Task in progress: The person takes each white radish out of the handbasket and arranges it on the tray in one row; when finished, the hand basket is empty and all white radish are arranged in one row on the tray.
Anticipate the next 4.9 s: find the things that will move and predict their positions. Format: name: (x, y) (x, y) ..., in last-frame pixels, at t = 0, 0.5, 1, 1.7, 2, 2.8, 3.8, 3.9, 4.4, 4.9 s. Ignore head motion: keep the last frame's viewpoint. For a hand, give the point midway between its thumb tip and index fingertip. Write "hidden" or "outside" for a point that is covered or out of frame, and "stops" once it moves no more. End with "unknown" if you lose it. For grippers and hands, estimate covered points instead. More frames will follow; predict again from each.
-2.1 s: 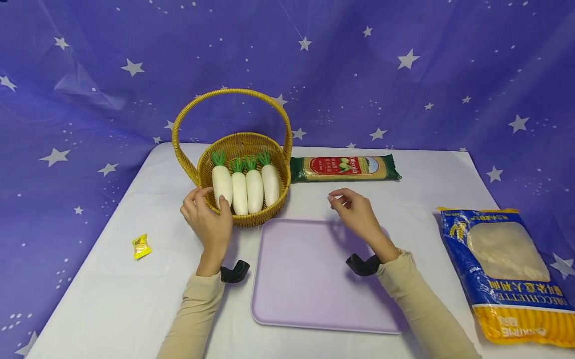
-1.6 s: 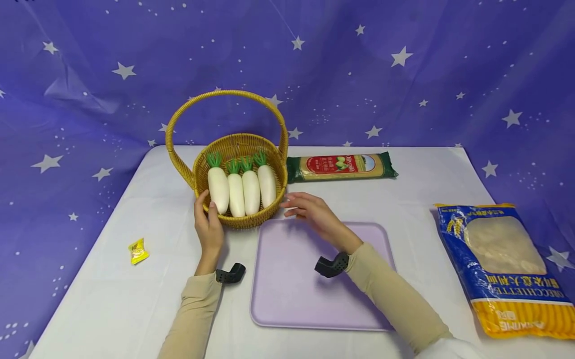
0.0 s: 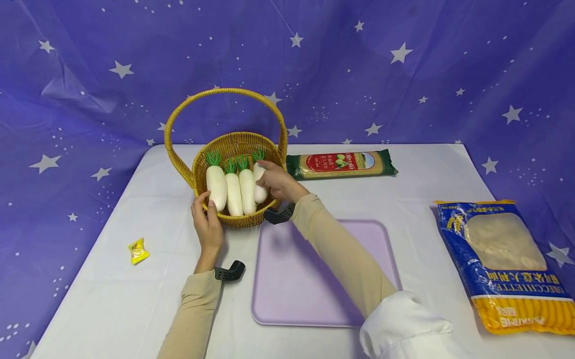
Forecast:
white radish with green top: (260, 182) (255, 177) (258, 209) (270, 277) (265, 279) (269, 279) (263, 281) stops
right hand: (255, 172) (252, 169) (259, 211) (265, 285) (260, 280) (269, 271) (267, 274) (268, 273) (262, 198) (253, 158)

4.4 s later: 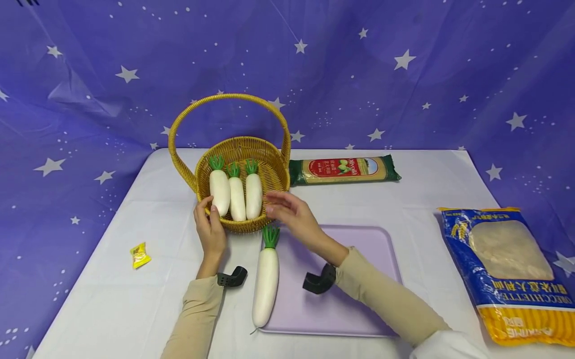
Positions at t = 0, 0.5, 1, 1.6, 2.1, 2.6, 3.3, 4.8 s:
white radish with green top: (253, 194) (253, 194) (253, 194) (249, 193) (244, 184) (267, 200) (318, 274) (312, 285)
right hand: (265, 202) (256, 163) (255, 181) (244, 184) (241, 177) (268, 196) (313, 273) (306, 281)

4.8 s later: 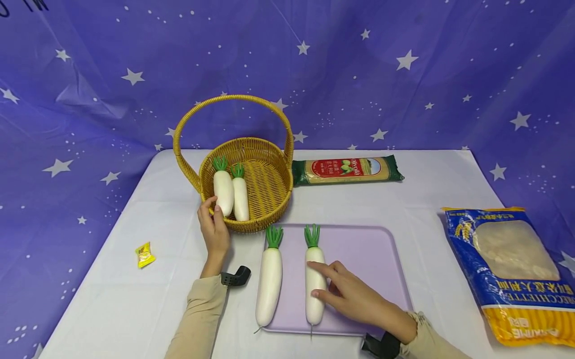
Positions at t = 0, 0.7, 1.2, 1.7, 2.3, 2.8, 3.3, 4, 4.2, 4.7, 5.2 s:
white radish with green top: (241, 198) (241, 198) (241, 198) (241, 198) (241, 198) (241, 197) (242, 192) (238, 181) (243, 182) (311, 224) (356, 276)
right hand: (309, 280) (317, 246) (276, 183) (249, 174) (240, 194) (235, 192) (234, 188) (237, 176) (245, 177) (311, 226) (351, 276)

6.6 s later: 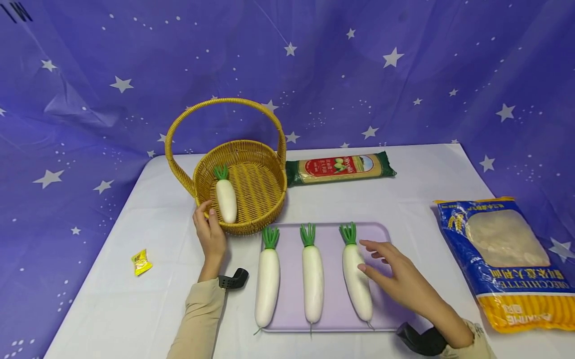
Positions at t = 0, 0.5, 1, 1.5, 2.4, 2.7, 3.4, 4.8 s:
white radish with green top: (226, 200) (226, 200) (226, 200) (226, 200) (224, 200) (224, 200) (223, 192) (388, 267)
right hand: (360, 255) (299, 201) (238, 169) (228, 183) (224, 196) (221, 196) (218, 192) (387, 271)

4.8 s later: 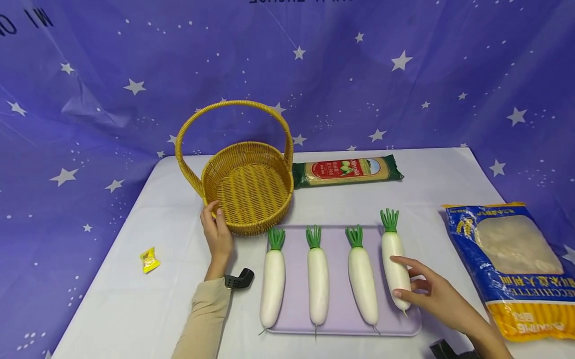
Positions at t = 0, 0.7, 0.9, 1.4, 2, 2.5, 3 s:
white radish with green top: (395, 269) (402, 288) (401, 288) (397, 287) (394, 287) (392, 287) (398, 287)
right hand: (393, 274) (393, 297) (390, 293) (389, 288) (388, 280) (385, 277) (392, 276)

